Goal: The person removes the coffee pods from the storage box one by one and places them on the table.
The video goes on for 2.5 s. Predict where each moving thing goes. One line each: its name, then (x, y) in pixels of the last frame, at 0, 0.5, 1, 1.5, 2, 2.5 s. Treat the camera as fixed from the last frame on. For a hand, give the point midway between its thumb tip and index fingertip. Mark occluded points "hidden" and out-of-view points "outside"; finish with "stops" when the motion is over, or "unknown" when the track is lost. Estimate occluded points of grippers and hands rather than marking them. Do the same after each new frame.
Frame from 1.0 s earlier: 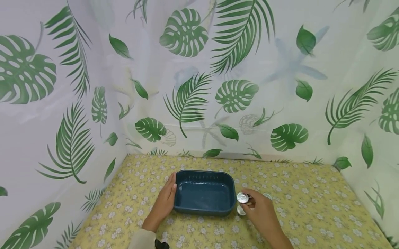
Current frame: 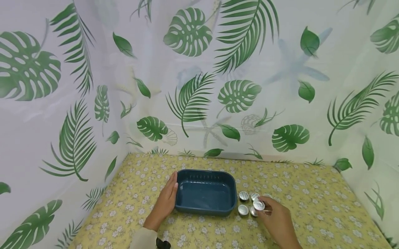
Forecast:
coffee pod with silver foil lid: (259, 205) (267, 208) (269, 211) (269, 213) (269, 214) hidden
right hand: (259, 198) (266, 202) (268, 205) stops

